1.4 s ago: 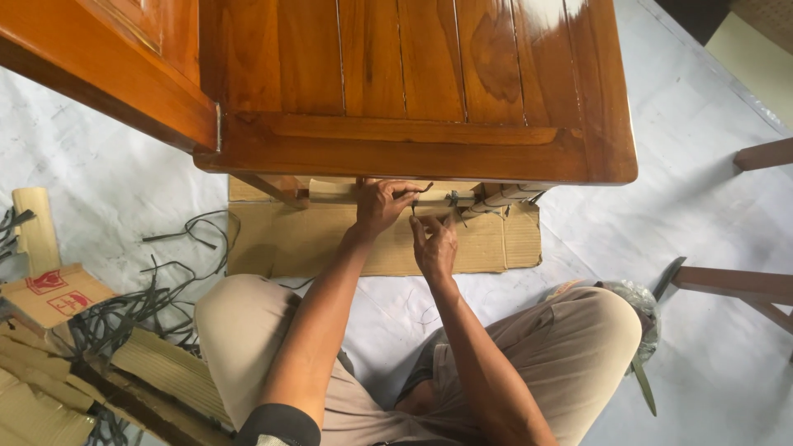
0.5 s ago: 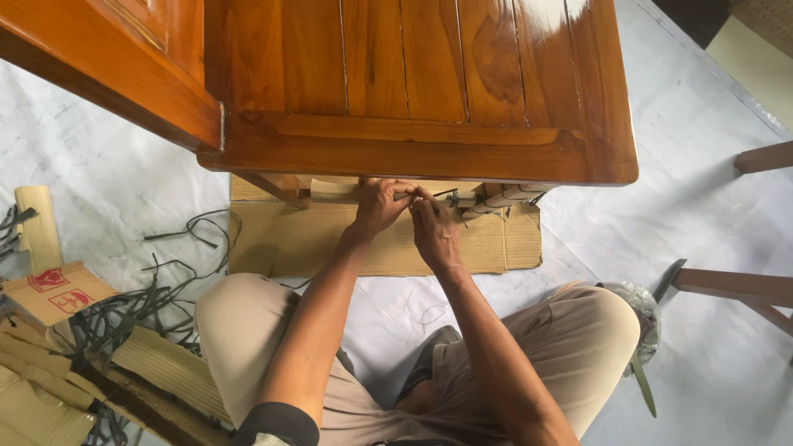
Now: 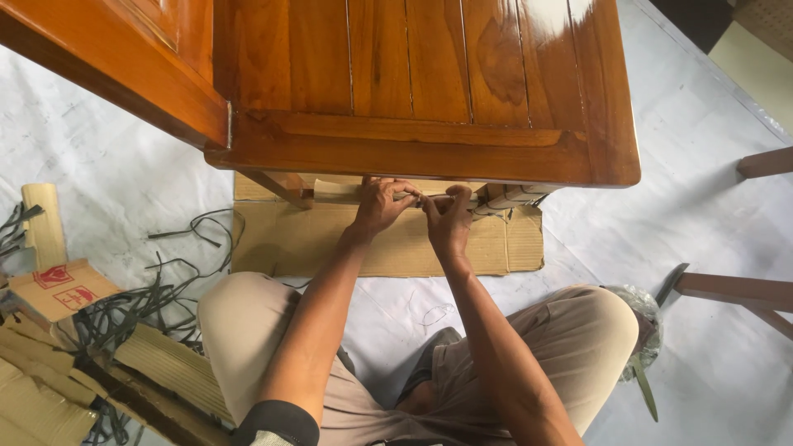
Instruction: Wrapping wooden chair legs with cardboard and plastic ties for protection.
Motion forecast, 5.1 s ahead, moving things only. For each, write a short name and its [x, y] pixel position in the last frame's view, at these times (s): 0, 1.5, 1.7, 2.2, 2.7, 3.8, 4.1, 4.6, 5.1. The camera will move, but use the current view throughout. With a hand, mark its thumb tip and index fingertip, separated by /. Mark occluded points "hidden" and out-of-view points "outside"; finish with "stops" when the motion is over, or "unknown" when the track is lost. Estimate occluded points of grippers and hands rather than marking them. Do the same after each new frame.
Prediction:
right hand: [421, 199]/[445, 193] [421, 196]/[418, 206] [423, 196]/[420, 206] [422, 196]/[418, 207] [424, 195]/[419, 205] [425, 196]/[422, 206] [430, 208]/[429, 209] [428, 217]/[425, 219] [427, 200]/[422, 194]

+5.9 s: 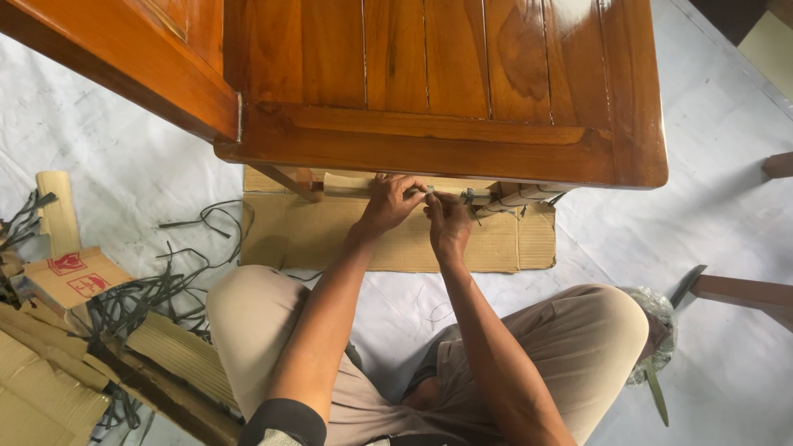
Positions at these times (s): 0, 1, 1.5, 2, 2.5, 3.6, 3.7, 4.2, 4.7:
black plastic tie: [429, 193] [427, 193] [430, 191] [428, 192] [427, 195] [432, 214] stops
left hand: [422, 195]/[425, 193] [422, 193]/[424, 192] [421, 199]/[420, 196] [422, 197]/[420, 195] [417, 190]/[419, 188] [410, 204]/[409, 185] [401, 210]/[400, 196] [356, 285]/[345, 270] [317, 324]/[300, 309]
right hand: [431, 197]/[434, 196] [426, 199]/[428, 195] [429, 199]/[429, 196] [424, 201]/[425, 199] [429, 214]/[431, 219] [407, 257]/[410, 258] [406, 264]/[411, 265] [396, 292]/[397, 288] [368, 314]/[368, 308]

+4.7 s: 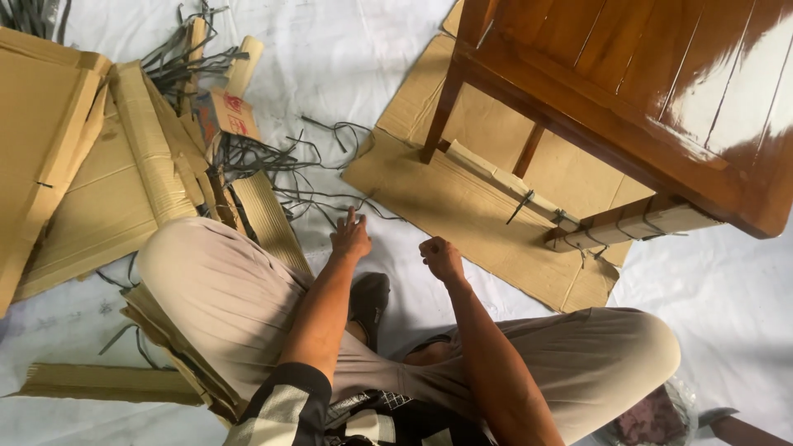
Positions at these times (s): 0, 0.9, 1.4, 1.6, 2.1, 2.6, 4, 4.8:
black plastic tie: [325, 211] [450, 245] [473, 246] [468, 231] [478, 214] [462, 213] [501, 179] [504, 170]
left hand: [369, 238]/[363, 220] [453, 235]/[450, 227] [478, 208]/[475, 195] [481, 187]/[480, 177] [488, 177]/[501, 163] [499, 178]/[479, 168] [506, 167]/[497, 165] [521, 163]/[513, 166]
right hand: [421, 250]/[421, 249] [462, 232]/[453, 236] [479, 232]/[475, 241] [473, 226]/[469, 234] [484, 212]/[476, 221] [491, 187]/[495, 182] [533, 167]/[521, 172] [507, 173]/[494, 176]

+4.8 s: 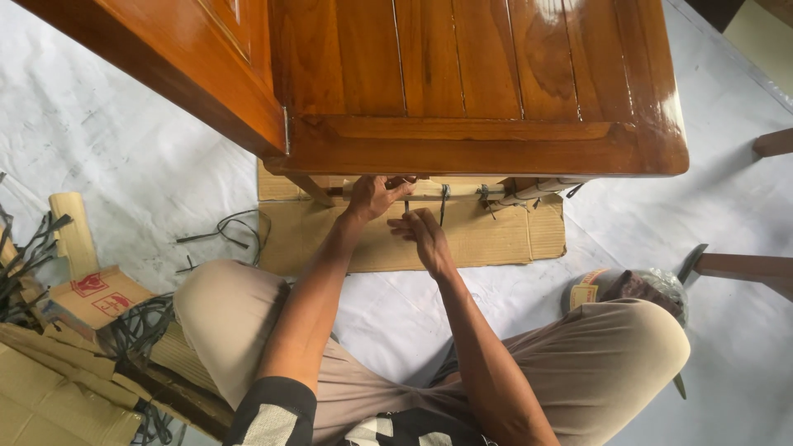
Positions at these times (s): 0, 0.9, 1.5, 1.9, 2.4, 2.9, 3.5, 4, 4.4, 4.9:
black plastic tie: [406, 202] [412, 193] [425, 195] [421, 194] [420, 199] [419, 192] stops
left hand: [417, 186]/[411, 189] [408, 199]/[412, 192] [413, 197]/[415, 194] [415, 194]/[417, 192] [418, 196]/[419, 193] [417, 200]/[420, 189] [404, 176]/[400, 181] [401, 172]/[399, 182] [407, 173]/[402, 181] [414, 186]/[413, 185]
right hand: [412, 214]/[403, 218] [417, 200]/[414, 195] [423, 197]/[431, 191] [424, 199]/[427, 201] [425, 200]/[425, 202] [424, 196]/[421, 200] [419, 210]/[423, 210] [421, 218]/[419, 214] [418, 217]/[416, 213] [412, 199]/[413, 192]

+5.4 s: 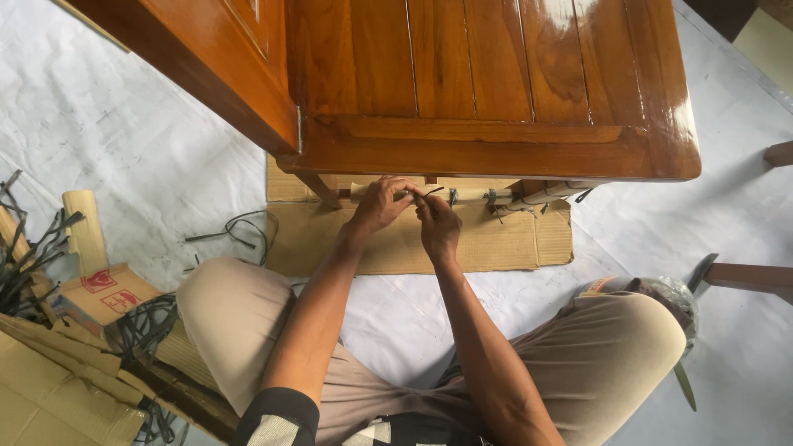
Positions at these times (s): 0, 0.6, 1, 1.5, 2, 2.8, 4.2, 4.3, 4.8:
black plastic tie: [420, 195] [417, 193] [417, 194] [419, 192] [419, 193] [416, 198] [412, 221] stops
left hand: [412, 199]/[417, 194] [413, 198]/[416, 196] [413, 198]/[415, 197] [413, 199]/[413, 197] [413, 199]/[414, 198] [407, 194]/[408, 192] [402, 214]/[396, 203] [393, 221]/[388, 217] [345, 283]/[337, 273]
right hand: [418, 200]/[419, 201] [420, 199]/[421, 195] [418, 203]/[418, 200] [419, 202]/[419, 198] [417, 203]/[419, 201] [418, 215]/[420, 216] [411, 251]/[415, 248] [407, 257]/[411, 253] [397, 274]/[401, 267]

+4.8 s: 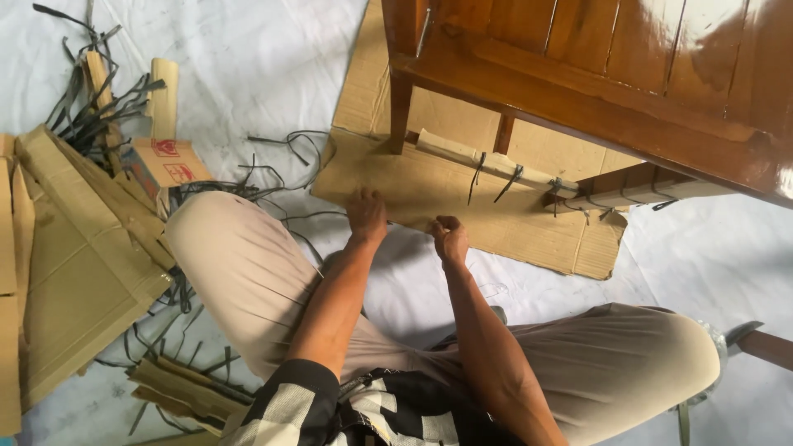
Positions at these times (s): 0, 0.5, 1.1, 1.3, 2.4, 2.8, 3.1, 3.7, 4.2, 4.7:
black plastic tie: [326, 213] [336, 221] [448, 204] [459, 235] [406, 202] [411, 204] [425, 167] [451, 170] [446, 129] [442, 135]
left hand: [379, 213]/[376, 201] [377, 220]/[376, 220] [438, 176]/[433, 176] [446, 159]/[440, 160] [429, 137]/[428, 132] [438, 132]/[435, 134] [437, 123]/[433, 130] [442, 127]/[435, 131] [441, 124]/[439, 128] [439, 131]/[438, 128]
right hand: [433, 220]/[438, 216] [433, 221]/[436, 216] [451, 202]/[445, 207] [459, 201]/[458, 210] [430, 159]/[433, 149] [429, 161]/[434, 151] [427, 163]/[423, 165] [449, 124]/[444, 131] [476, 108]/[453, 119] [444, 156]/[447, 150]

